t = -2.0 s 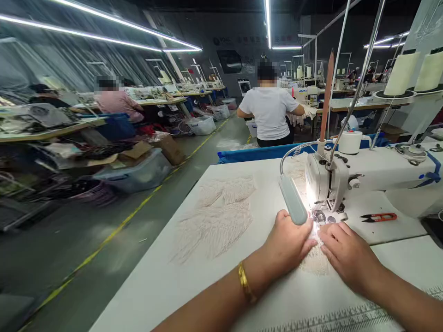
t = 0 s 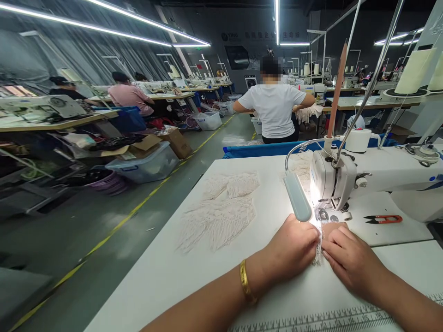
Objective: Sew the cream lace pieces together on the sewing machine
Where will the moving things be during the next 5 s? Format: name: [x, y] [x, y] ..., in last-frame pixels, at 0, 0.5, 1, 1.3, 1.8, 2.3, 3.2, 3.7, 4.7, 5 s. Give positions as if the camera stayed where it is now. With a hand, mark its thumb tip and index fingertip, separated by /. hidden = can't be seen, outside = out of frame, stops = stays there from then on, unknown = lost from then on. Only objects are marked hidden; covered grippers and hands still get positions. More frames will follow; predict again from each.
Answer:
cream lace piece: [318, 247] [318, 242] [318, 237] [318, 233] [318, 227] [318, 223] [298, 205] [292, 197] [289, 206] [289, 206]
cream lace piece: [217, 223] [217, 223] [217, 223] [217, 223] [217, 223] [217, 223] [217, 223] [217, 223] [217, 223] [227, 228]
left hand: [315, 240]/[314, 252] [315, 236]/[315, 246] [313, 230]/[314, 243] [312, 233]/[311, 247] [314, 234]/[318, 244] [317, 228]/[320, 235] [313, 225]/[312, 234] [311, 220]/[311, 230] [240, 205]/[240, 206] [230, 230]/[232, 233]
right hand: [329, 250]/[326, 260] [331, 244]/[323, 249] [332, 241]/[324, 246] [333, 244]/[323, 250] [335, 242]/[325, 248] [333, 239]/[319, 236] [330, 236]/[318, 230] [333, 231]/[328, 215] [334, 243]/[326, 234] [333, 241]/[327, 232]

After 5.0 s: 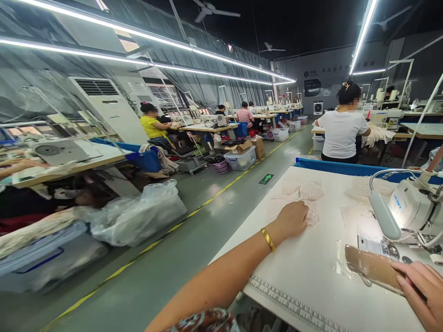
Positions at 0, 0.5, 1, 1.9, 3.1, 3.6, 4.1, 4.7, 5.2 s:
cream lace piece: [305, 217] [396, 279] [391, 267] [396, 280] [391, 283] [389, 287] [383, 278] [382, 278] [380, 278]
left hand: [301, 220]/[303, 223] [365, 249]/[365, 251] [353, 242]/[353, 235] [385, 262]/[381, 254] [386, 256]/[386, 257] [386, 259]/[384, 263] [380, 257]/[377, 247] [371, 254]/[382, 265] [368, 255]/[389, 267]
right hand: [399, 280]/[391, 267] [397, 289]/[387, 255] unknown

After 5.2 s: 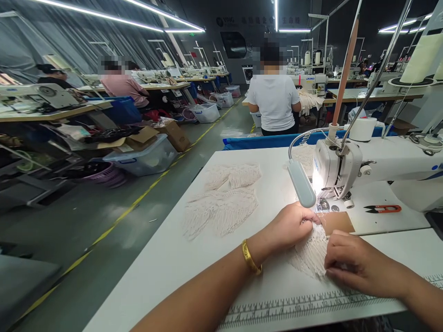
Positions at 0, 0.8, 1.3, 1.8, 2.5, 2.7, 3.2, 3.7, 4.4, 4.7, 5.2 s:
left hand: [305, 225]/[323, 227] [309, 224]/[324, 227] [308, 228]/[321, 230] [310, 220]/[321, 222] [314, 227]/[319, 224] [310, 223]/[313, 215] [303, 216]/[307, 218] [304, 220]/[312, 228] [303, 219]/[307, 228] [305, 220]/[305, 235] [317, 234]/[311, 231]
right hand: [330, 270]/[331, 278] [329, 271]/[334, 280] [331, 276]/[337, 284] [330, 266]/[334, 273] [330, 247]/[322, 244] [330, 239]/[318, 236] [330, 240]/[318, 235] [330, 239]/[318, 235] [331, 239]/[319, 235] [331, 238]/[318, 235] [331, 233]/[325, 238]

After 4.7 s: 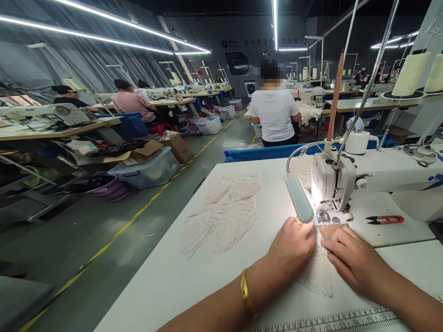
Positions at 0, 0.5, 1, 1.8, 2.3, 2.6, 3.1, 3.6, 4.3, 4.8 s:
cream lace piece: [319, 264] [321, 263] [319, 254] [319, 254] [321, 248] [322, 245] [322, 244] [323, 240] [321, 235] [320, 229]
left hand: [306, 234]/[307, 249] [319, 248]/[313, 245] [319, 241]/[318, 230] [319, 242]/[318, 231] [314, 238]/[315, 244] [311, 242]/[311, 253] [311, 242]/[314, 249] unknown
right hand: [333, 253]/[320, 250] [333, 247]/[327, 253] [336, 242]/[329, 250] [336, 243]/[323, 242] [334, 243]/[326, 248] [335, 244]/[331, 254] [335, 254]/[327, 260] [335, 246]/[331, 257] [336, 247]/[326, 250] [336, 245]/[328, 251]

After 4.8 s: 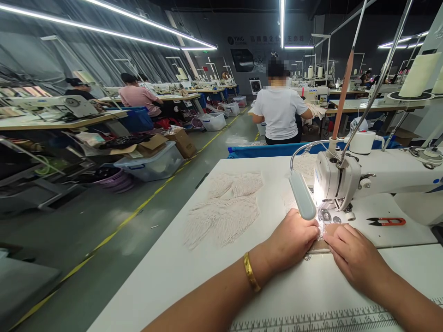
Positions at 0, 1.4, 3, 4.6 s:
cream lace piece: [320, 228] [305, 210] [306, 198] hidden
cream lace piece: [221, 220] [221, 220] [221, 220] [319, 248]
left hand: [316, 233]/[316, 243] [317, 234]/[317, 244] [306, 193]/[307, 190] [302, 239]/[309, 234]
right hand: [336, 244]/[328, 249] [334, 238]/[323, 237] [335, 235]/[330, 225] [334, 237]/[324, 226]

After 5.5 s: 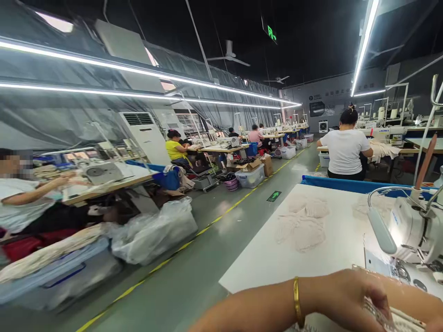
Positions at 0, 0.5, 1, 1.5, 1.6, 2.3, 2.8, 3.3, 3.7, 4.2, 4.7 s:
cream lace piece: [381, 312] [406, 315] [408, 316] [392, 319] [391, 319] [384, 318] [383, 317] [382, 318] [387, 322] [386, 323] [381, 312]
left hand: outside/[382, 327] [382, 297]/[372, 285] [395, 289]/[387, 290] [393, 290]/[392, 282] [388, 289]/[388, 279] [382, 278]/[395, 294] [379, 277]/[402, 299] [394, 294]/[403, 300] [394, 285]/[402, 302] [399, 294]/[402, 302] [373, 270]/[377, 265]

